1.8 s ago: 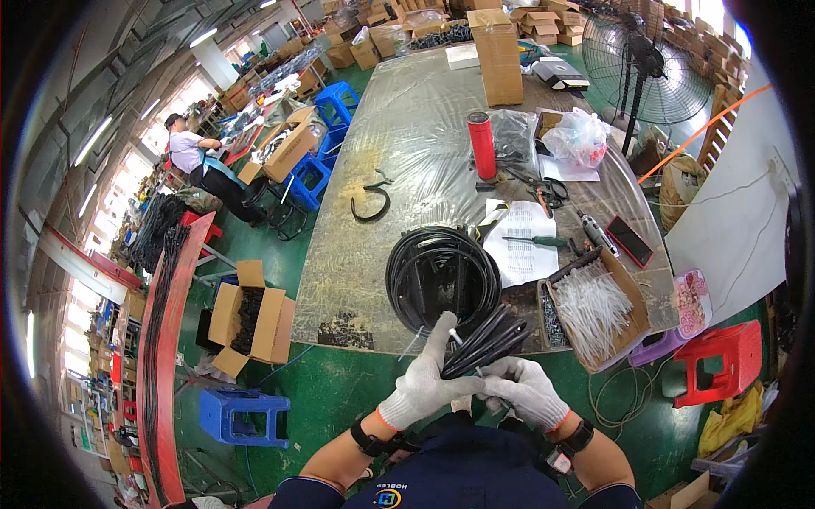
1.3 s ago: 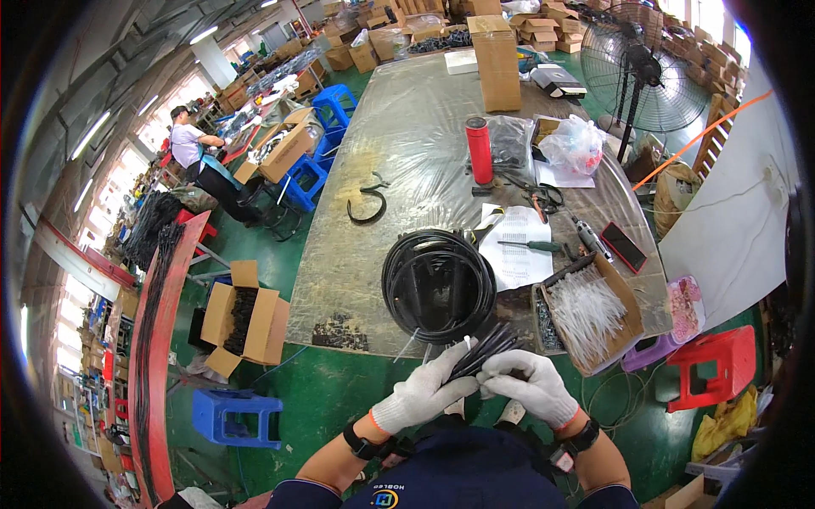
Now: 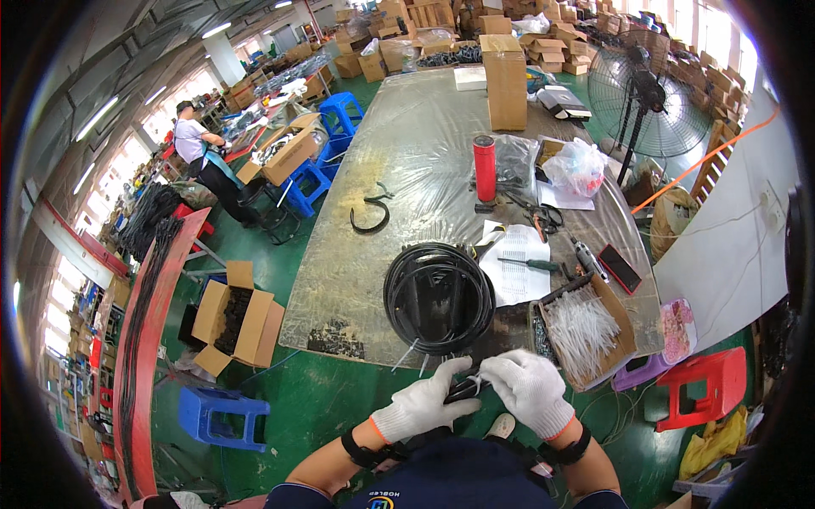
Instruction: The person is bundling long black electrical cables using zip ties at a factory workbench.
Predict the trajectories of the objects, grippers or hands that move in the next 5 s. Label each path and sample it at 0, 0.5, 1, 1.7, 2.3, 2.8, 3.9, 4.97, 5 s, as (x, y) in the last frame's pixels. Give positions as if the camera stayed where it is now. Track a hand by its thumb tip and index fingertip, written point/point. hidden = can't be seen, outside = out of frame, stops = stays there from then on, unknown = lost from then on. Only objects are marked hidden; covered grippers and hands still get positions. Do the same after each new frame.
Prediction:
black cable with electrode holder: (461, 388) (467, 392) (467, 392) (463, 395) (440, 302) (445, 305) (440, 256) stops
white zip tie: (475, 380) (468, 381) (464, 373) (476, 392) (464, 408) (434, 360) hidden hidden hidden
left hand: (476, 402)/(463, 356) (482, 407)/(472, 372) (484, 411)/(465, 377) (481, 404)/(472, 369) (441, 376)/(472, 366) (421, 294)/(421, 257) (572, 453)/(605, 441) (550, 495)/(573, 503) (556, 482)/(583, 491)
right hand: (490, 376)/(486, 363) (477, 380)/(474, 371) (472, 384)/(478, 375) (492, 400)/(487, 399) (494, 294)/(501, 250) (469, 306)/(485, 269) outside outside outside

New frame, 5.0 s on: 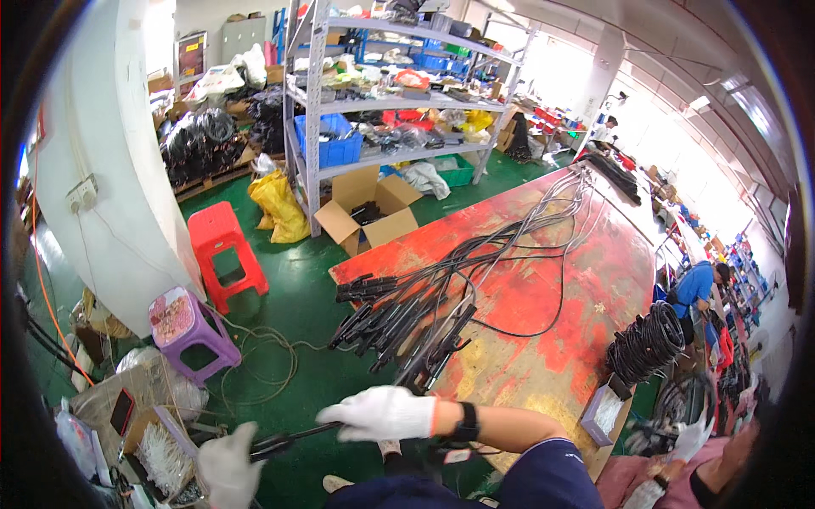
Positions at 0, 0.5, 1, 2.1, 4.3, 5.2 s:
black cable with electrode holder: (287, 440) (244, 396) (246, 467) (247, 421) outside (263, 476)
left hand: (263, 457)/(252, 430) (259, 429)/(264, 431) unknown
right hand: (345, 438)/(335, 422) (267, 364)/(257, 355) (426, 338)/(417, 332) (292, 353)/(273, 334) (425, 263)/(413, 254) (397, 275)/(378, 260)

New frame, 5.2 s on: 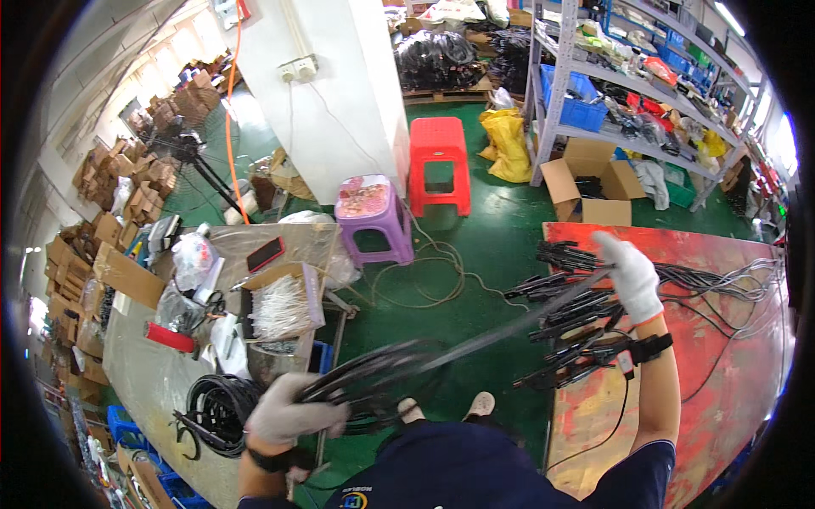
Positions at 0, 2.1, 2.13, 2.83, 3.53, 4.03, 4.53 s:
black cable with electrode holder: (369, 379) (265, 418) (267, 419) (306, 452) (239, 441) (246, 434) (247, 438)
white zip tie: hidden hidden hidden hidden (273, 438) (253, 427) (245, 422)
left hand: (337, 413)/(342, 411) (279, 420)/(276, 425) (281, 421)/(283, 428) (317, 466)/(319, 470) (257, 452)/(242, 464) (249, 442)/(248, 440) (270, 440)/(243, 444)
right hand: (608, 261)/(599, 237) (255, 405)/(241, 401) (255, 407)/(242, 402) (302, 310)/(302, 305) (276, 430)/(278, 430) (257, 433)/(254, 432) (245, 422)/(245, 427)

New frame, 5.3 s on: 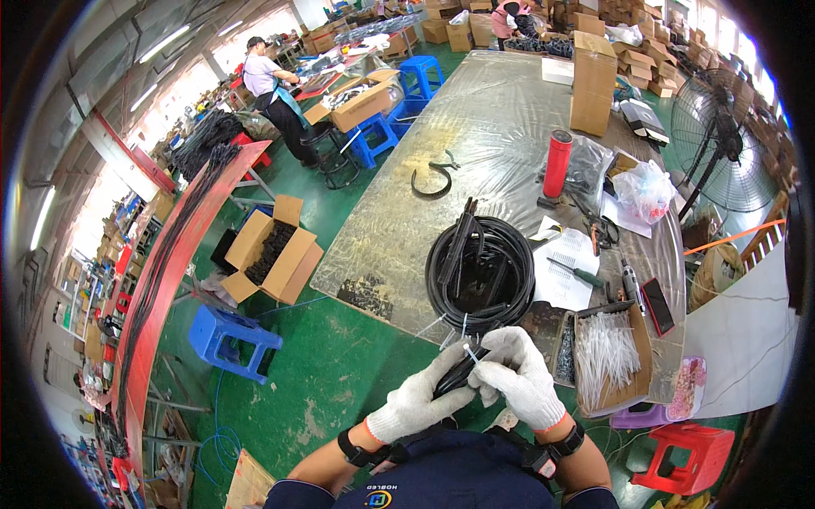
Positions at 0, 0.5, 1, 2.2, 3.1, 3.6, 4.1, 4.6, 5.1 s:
black cable with electrode holder: (461, 370) (458, 377) (457, 345) (488, 257) (481, 270) (497, 286) stops
white zip tie: (472, 355) (466, 359) (463, 341) hidden hidden (476, 349) stops
left hand: (467, 393)/(460, 342) (460, 399)/(448, 357) (456, 363)/(436, 325) (453, 309)/(432, 276) (467, 272)/(476, 233) (446, 222)/(456, 208) (515, 357)/(539, 340) (539, 455)/(560, 449) (513, 485)/(560, 496)
right hand: (483, 364)/(487, 344) (483, 363)/(481, 352) (479, 362)/(478, 355) (536, 268)/(526, 223) (490, 288)/(507, 246) (539, 398)/(574, 384) outside outside outside

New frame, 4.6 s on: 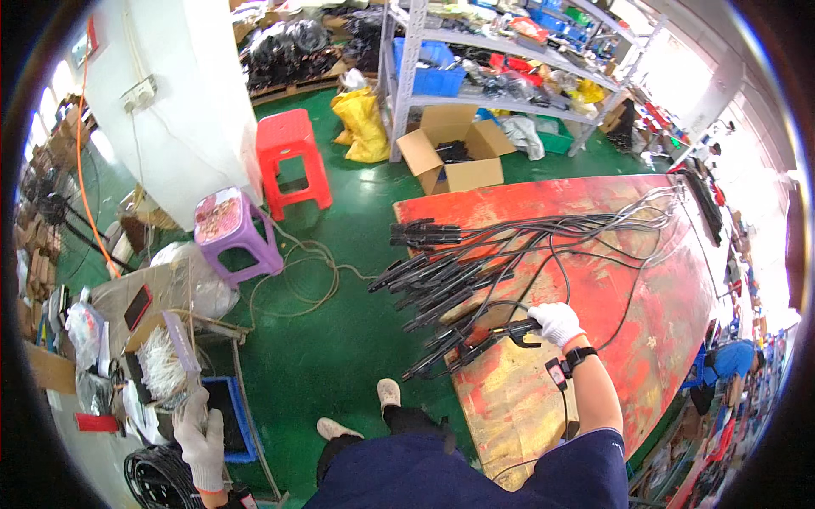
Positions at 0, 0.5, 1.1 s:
black cable with electrode holder: (512, 331) (268, 395) (264, 413)
left hand: (212, 416)/(201, 398) (251, 418)/(226, 373) (252, 413)/(237, 383)
right hand: (534, 324)/(534, 321) (309, 379)/(313, 369) (286, 427)/(280, 409)

